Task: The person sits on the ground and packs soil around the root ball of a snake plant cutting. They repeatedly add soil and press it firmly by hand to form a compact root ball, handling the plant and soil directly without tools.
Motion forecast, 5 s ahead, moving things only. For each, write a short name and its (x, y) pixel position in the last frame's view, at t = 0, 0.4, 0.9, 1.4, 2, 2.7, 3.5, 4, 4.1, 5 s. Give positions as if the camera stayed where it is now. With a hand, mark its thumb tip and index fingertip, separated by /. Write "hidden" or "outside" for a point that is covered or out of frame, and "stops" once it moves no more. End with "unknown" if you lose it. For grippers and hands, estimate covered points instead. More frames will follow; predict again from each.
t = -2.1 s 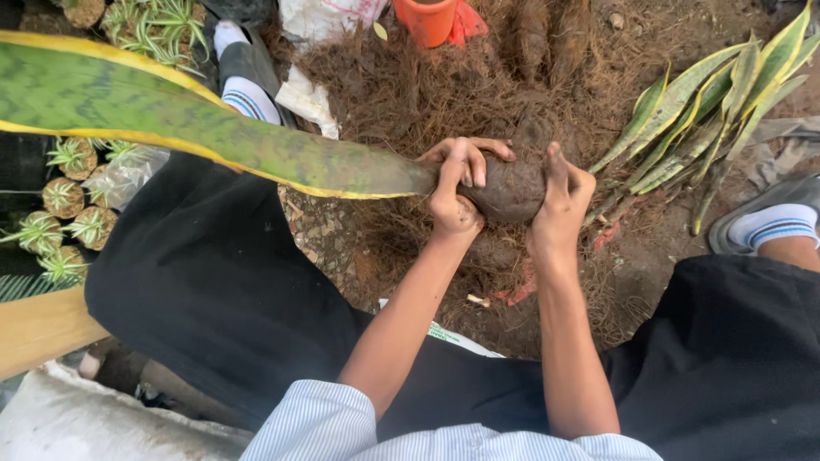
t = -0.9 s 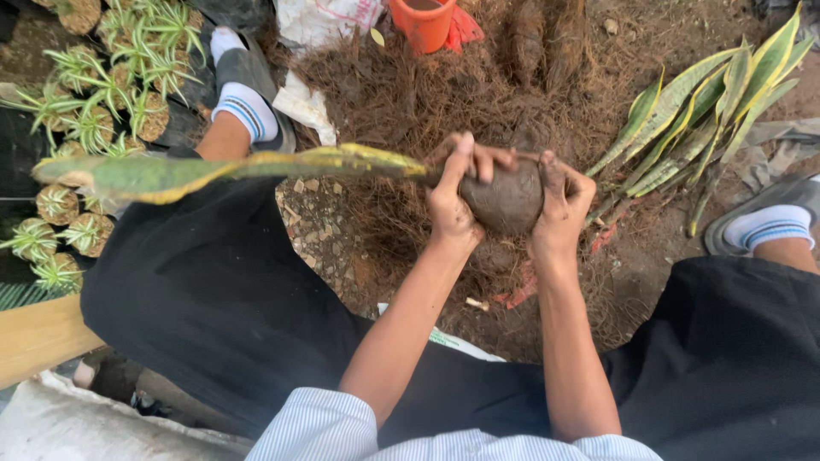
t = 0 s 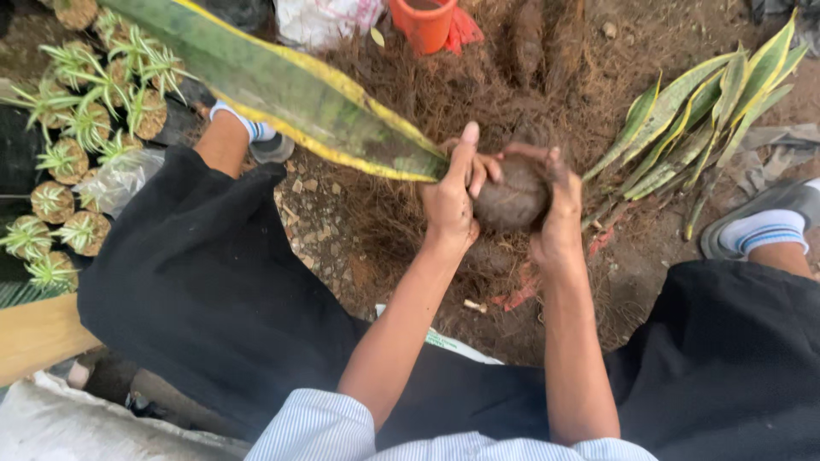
snake plant cutting with soil root ball: (510, 196) (508, 199) (509, 196) (509, 197) (509, 189) (512, 175) (491, 177) (484, 186) (490, 180) (500, 194)
left hand: (471, 127)/(473, 164) (469, 129)/(471, 175) (467, 128)/(467, 179) (475, 142)/(475, 187) (472, 142)/(476, 178) (506, 138)/(502, 113) (448, 109)/(445, 132) (441, 112)/(452, 138) (456, 129)/(465, 136) (453, 114)/(458, 166)
right hand: (557, 151)/(515, 151) (520, 184)/(513, 161) (538, 189)/(544, 164) (507, 195)/(506, 160) (498, 191)/(508, 153) (520, 182)/(531, 136) (472, 191)/(505, 147) (517, 157)/(500, 159) (523, 161)/(513, 152) (547, 149)/(527, 156)

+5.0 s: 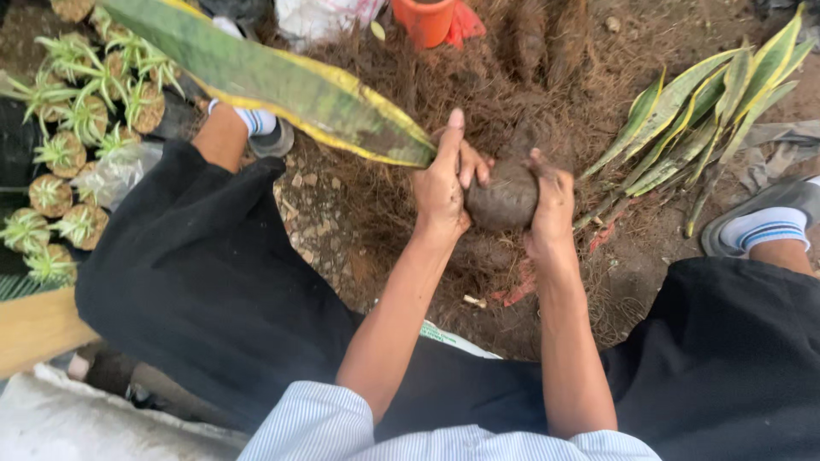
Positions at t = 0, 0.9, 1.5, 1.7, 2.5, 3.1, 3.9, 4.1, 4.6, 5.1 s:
snake plant cutting with soil root ball: (501, 196) (499, 189) (492, 193) (495, 187) (496, 187) (495, 184) (498, 187) (495, 183) (495, 183) (499, 158)
left hand: (455, 115)/(460, 167) (453, 121)/(452, 155) (444, 116)/(455, 154) (465, 127)/(464, 143) (514, 142)/(492, 146) (503, 153)/(494, 147) (506, 142)/(487, 144) (511, 141)/(489, 134) (517, 149)/(497, 133) (526, 150)/(485, 114)
right hand: (547, 151)/(527, 158) (539, 167)/(518, 159) (539, 157)/(514, 162) (545, 168)/(515, 162) (548, 161)/(505, 158) (527, 156)/(502, 148) (538, 166)/(522, 157) (538, 161)/(507, 153) (537, 168)/(507, 147) (523, 177)/(526, 158)

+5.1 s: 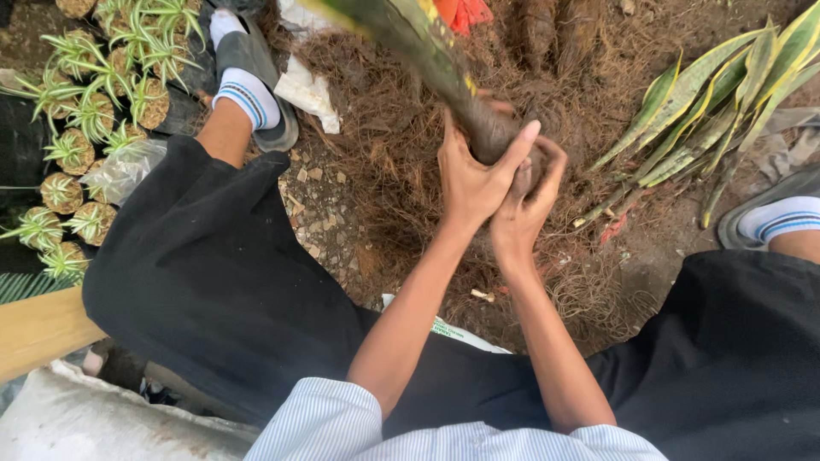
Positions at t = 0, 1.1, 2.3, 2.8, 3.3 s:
snake plant cutting with soil root ball: (501, 147) (498, 173) (491, 186) (499, 186) (500, 183)
left hand: (529, 139)/(485, 101) (514, 131)/(482, 103) (428, 113)/(434, 138) (437, 105)/(448, 151) (456, 104)/(465, 138)
right hand: (526, 167)/(529, 147) (540, 164)/(526, 147) (535, 145)/(504, 150) (544, 145)/(506, 148) (546, 147)/(508, 151)

